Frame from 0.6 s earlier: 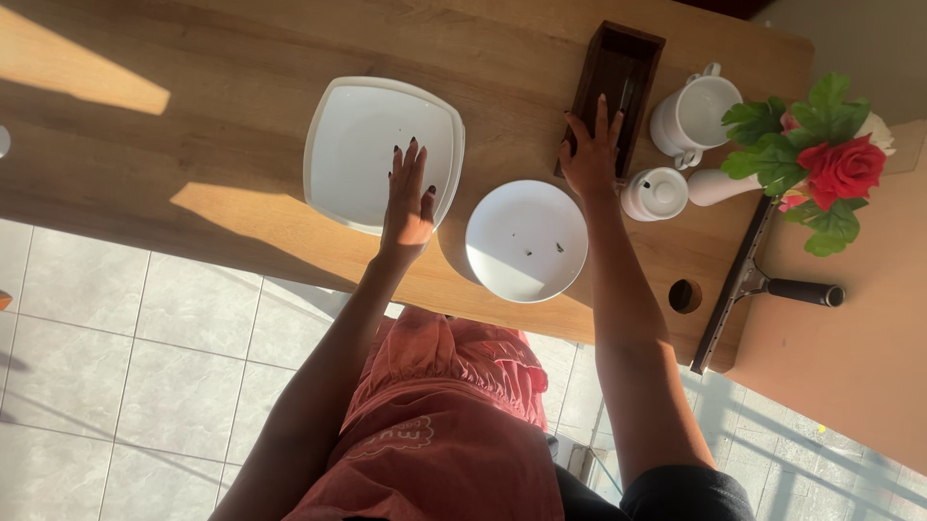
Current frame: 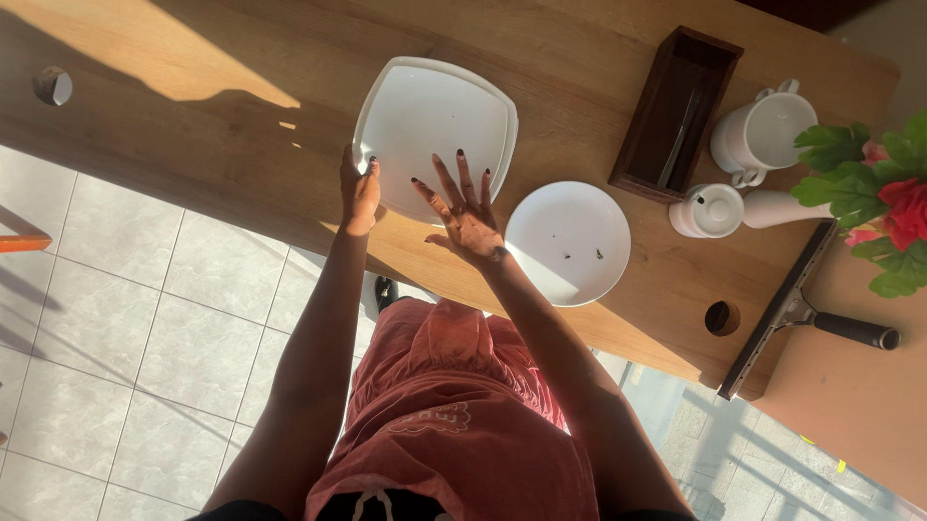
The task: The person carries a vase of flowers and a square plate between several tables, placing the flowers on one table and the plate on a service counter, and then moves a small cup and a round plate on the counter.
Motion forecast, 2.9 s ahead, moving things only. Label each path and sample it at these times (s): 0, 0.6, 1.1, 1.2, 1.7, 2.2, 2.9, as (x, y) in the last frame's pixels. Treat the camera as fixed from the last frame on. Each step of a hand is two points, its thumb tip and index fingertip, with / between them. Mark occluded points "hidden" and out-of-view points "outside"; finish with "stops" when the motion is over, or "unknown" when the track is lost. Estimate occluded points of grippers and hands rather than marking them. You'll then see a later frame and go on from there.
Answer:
white square plate: (435, 140) (488, 107) (558, 94) (563, 93) (513, 123) hidden hidden
left hand: (373, 161)/(354, 143) (419, 135)/(400, 116) (484, 119)/(475, 98) (490, 119)/(475, 97) (331, 156)/(254, 120) outside outside
right hand: (426, 241)/(420, 176) (490, 195)/(484, 150) (549, 182)/(550, 134) (554, 182)/(555, 134) (446, 138)/(469, 83) outside outside

